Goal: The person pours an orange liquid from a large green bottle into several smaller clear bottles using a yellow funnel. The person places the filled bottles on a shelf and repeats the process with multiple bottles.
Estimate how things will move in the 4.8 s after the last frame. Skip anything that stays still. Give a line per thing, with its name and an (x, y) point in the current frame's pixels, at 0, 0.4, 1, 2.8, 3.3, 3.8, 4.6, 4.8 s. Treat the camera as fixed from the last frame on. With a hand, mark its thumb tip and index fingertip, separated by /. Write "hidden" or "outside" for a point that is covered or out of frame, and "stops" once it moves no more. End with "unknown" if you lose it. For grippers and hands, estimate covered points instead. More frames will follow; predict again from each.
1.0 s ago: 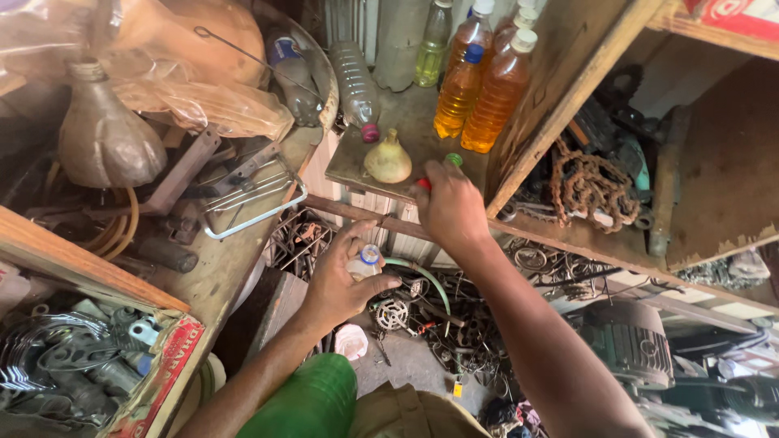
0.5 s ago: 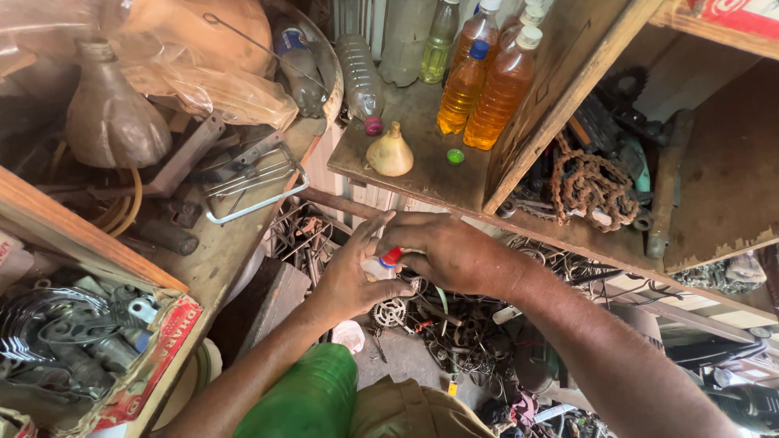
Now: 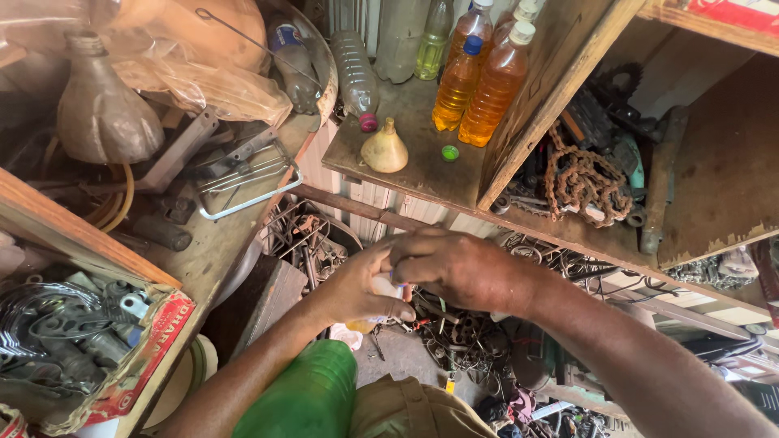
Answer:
small clear bottle with blue label: (380, 296) (385, 297) (389, 288) (429, 65) (431, 59) (433, 52) stops
red bottle cap: (401, 268) (412, 280) (413, 276) hidden hidden (444, 4) stops
large green plastic bottle: (307, 392) (308, 390) (304, 390) (282, 389) (264, 371) (304, 351) (360, 372) (369, 387)
green bottle cap: (449, 152) (449, 152) (449, 152) (449, 152) (449, 152) (428, 163) (428, 326) (439, 343)
left hand: (409, 315)/(417, 244) (413, 326)/(426, 254) (413, 324)/(418, 241) (295, 302)/(320, 330) (275, 311)/(312, 321) (278, 340)/(316, 317) (350, 408)/(377, 333) (361, 424)/(383, 347)
right hand: (410, 287)/(397, 282) (403, 296)/(411, 275) (393, 294)/(402, 266) (434, 12)/(437, 10) (443, 15)/(442, 12) (428, 167)/(431, 161) (435, 344)/(416, 316) (442, 361)/(425, 327)

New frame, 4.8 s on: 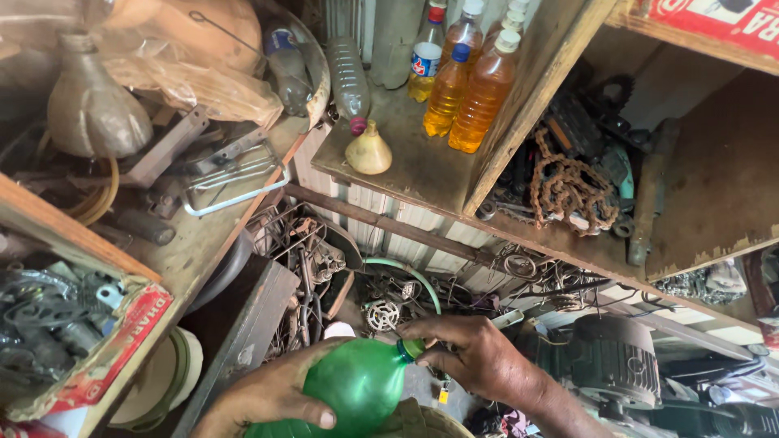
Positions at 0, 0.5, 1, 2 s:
large green plastic bottle: (343, 389) (336, 370) (323, 335) (354, 358)
green bottle cap: (414, 347) (408, 333) (386, 303) (413, 318)
left hand: (331, 425)/(363, 350) (319, 383)/(361, 335) (298, 350)/(347, 312) (337, 391)/(368, 334)
right hand: (418, 366)/(403, 331) (418, 348)/(405, 325) (397, 319)/(384, 294) (434, 339)/(415, 316)

